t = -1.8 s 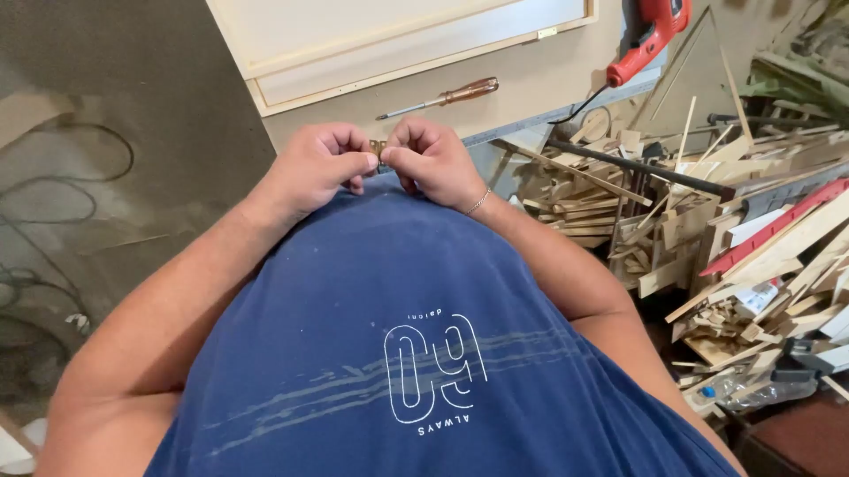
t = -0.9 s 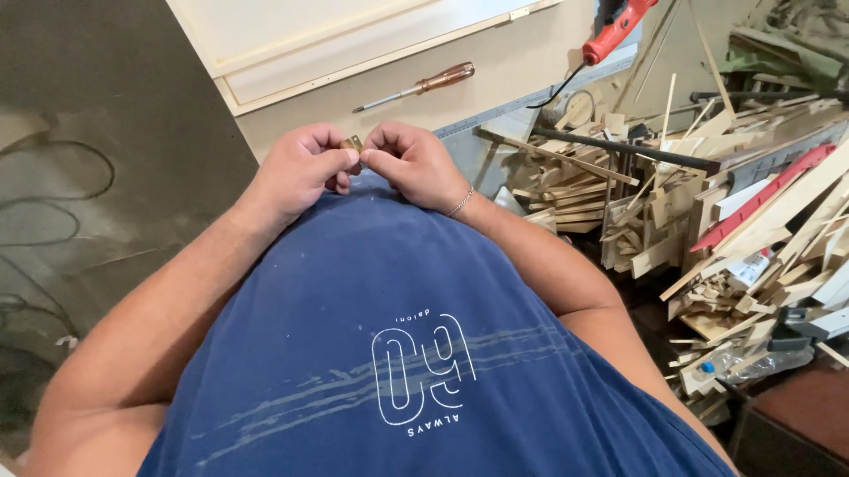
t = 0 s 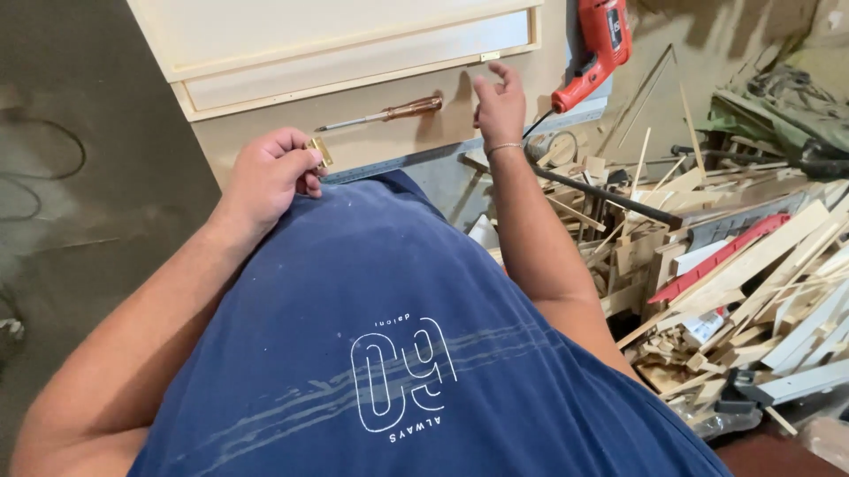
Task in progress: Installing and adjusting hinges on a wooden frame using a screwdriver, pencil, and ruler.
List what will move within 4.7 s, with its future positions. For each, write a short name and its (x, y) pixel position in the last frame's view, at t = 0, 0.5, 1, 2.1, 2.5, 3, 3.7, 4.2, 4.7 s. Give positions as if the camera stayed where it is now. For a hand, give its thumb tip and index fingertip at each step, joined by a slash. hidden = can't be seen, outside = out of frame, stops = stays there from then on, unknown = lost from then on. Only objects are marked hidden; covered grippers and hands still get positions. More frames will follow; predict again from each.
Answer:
small brass hinge: (320, 154) (355, 136) (374, 125) (281, 144) (259, 148) (247, 150) (270, 137) (285, 108) (277, 126)
left hand: (318, 154)/(317, 164) (353, 138)/(355, 145) (374, 129)/(368, 128) (261, 151)/(267, 147) (231, 156)/(237, 158) (247, 165)/(247, 170) (263, 146)/(267, 152) (283, 119)/(283, 126) (273, 130)/(279, 134)
right hand: (478, 78)/(487, 65) (493, 66)/(493, 63) (465, 82)/(465, 83) (291, 151)/(286, 144) (272, 154)/(274, 153) (256, 152)/(264, 155) (355, 153)/(349, 153) (356, 139)/(351, 137) (343, 120)/(338, 117)

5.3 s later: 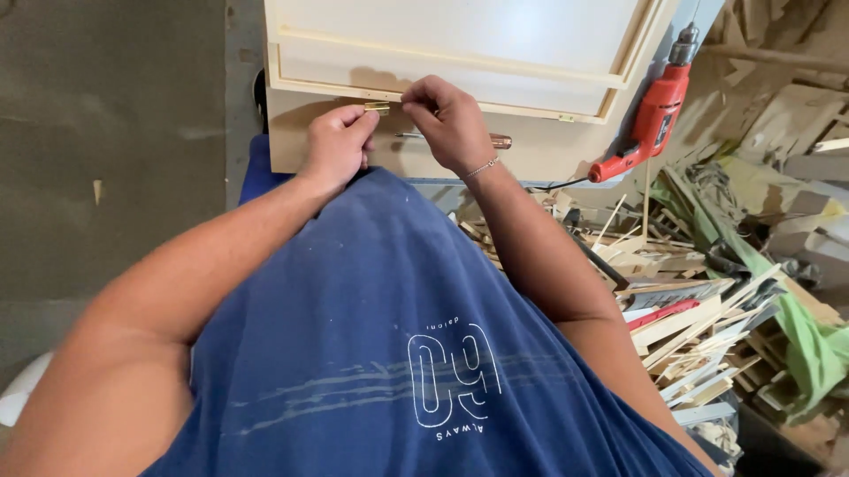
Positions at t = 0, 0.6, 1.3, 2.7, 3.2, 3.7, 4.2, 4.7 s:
right hand: (409, 107)/(406, 105) (399, 98)/(398, 98) (398, 97)/(395, 100) (397, 92)/(404, 97) (399, 89)/(408, 96) (399, 89)/(408, 95) (389, 93)/(400, 96) (389, 84)/(406, 95)

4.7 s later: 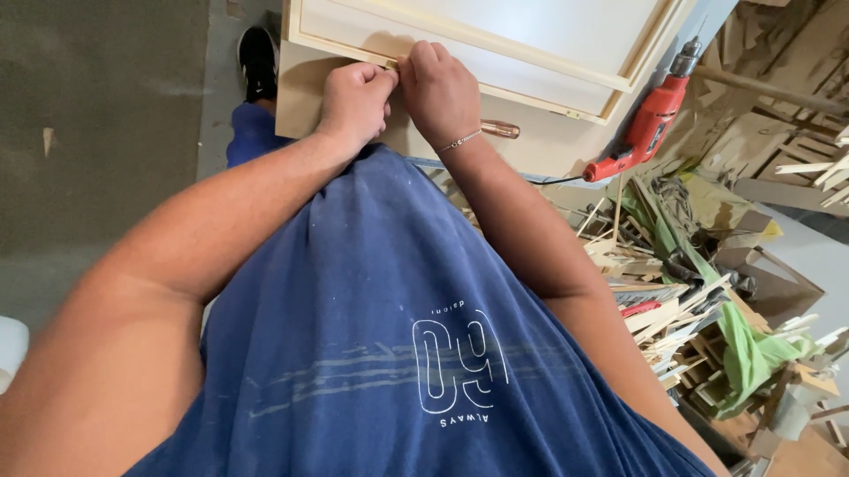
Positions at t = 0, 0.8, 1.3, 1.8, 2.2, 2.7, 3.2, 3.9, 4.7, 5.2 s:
left hand: (392, 70)/(389, 100) (391, 71)/(390, 100) (393, 72)/(392, 99) (392, 70)/(387, 98) (393, 74)/(398, 91) (379, 51)/(418, 85) (383, 79)/(404, 99) (399, 83)/(407, 79) (382, 68)/(383, 70) (383, 67)/(396, 63)
right hand: (408, 59)/(424, 72) (403, 56)/(422, 76) (412, 68)/(424, 72) (413, 66)/(424, 75) (417, 63)/(436, 88) (398, 132)/(399, 116) (378, 135)/(386, 127) (398, 100)/(404, 98) (403, 70)/(398, 63) (403, 70)/(400, 65)

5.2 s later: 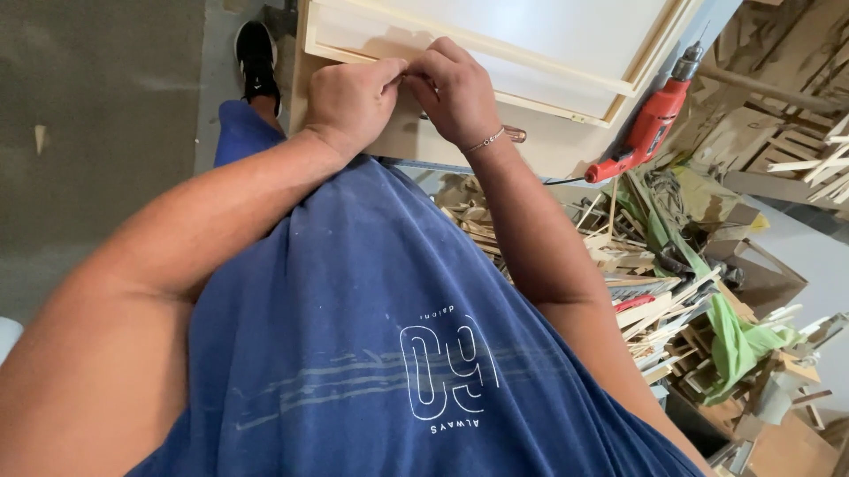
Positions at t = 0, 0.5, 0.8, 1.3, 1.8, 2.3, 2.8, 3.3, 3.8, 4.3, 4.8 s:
amber-handled screwdriver: (511, 134) (511, 134) (511, 134) (511, 134) (487, 133) (520, 170) (479, 145) (462, 145) (473, 125) (480, 119) (472, 120)
left hand: (394, 77)/(406, 72) (397, 76)/(400, 73) (391, 77)/(390, 79) (392, 85)/(398, 64) (404, 87)/(395, 80) stops
right hand: (414, 80)/(411, 75) (403, 69)/(419, 76) (410, 67)/(421, 79) (444, 89)/(460, 92) (509, 147)/(507, 133) (529, 181)/(541, 169) (497, 157)/(505, 143) (483, 154)/(489, 147) (504, 135)/(513, 117) (518, 117)/(525, 117) (505, 135)/(495, 122)

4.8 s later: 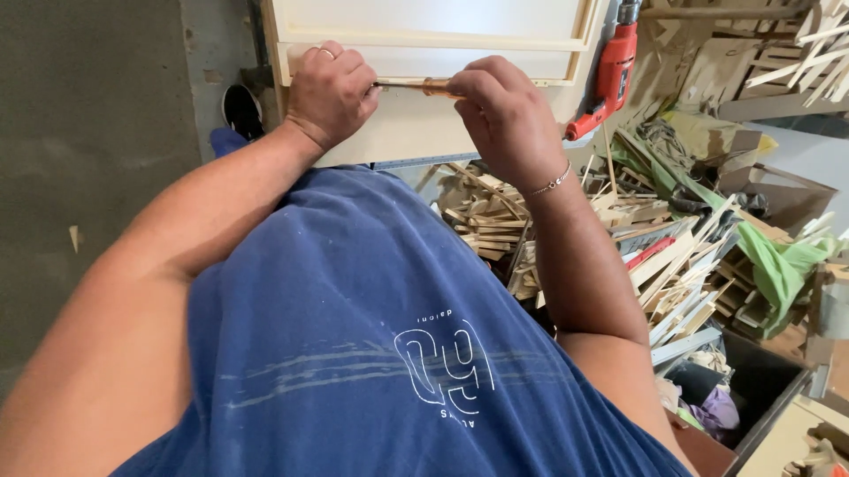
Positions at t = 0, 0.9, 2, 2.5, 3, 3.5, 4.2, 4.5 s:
amber-handled screwdriver: (430, 86) (427, 95) (435, 101) (441, 101) (438, 109) (431, 112) (428, 103) (427, 97)
right hand: (467, 98)/(454, 88) (444, 109)/(463, 94) (459, 118)/(463, 102) (470, 105)/(481, 99) (464, 130)/(467, 111) (449, 137)/(457, 117) (436, 117)/(477, 116) (441, 106)/(470, 95)

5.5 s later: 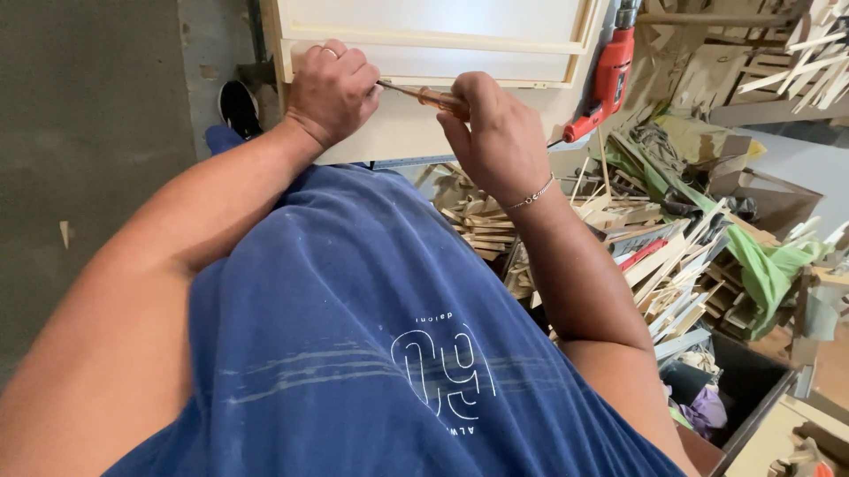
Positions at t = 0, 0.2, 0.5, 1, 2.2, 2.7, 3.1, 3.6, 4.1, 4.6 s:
left hand: (374, 86)/(366, 83) (369, 84)/(363, 83) (357, 99)/(355, 83) stops
right hand: (445, 116)/(465, 98) (435, 108)/(479, 111) (433, 111)/(471, 102) (436, 106)/(483, 105) (448, 122)/(465, 107) (445, 126)/(463, 111) (450, 125)/(462, 101) (442, 116)/(477, 109) (436, 93)/(479, 102) (453, 95)/(483, 94)

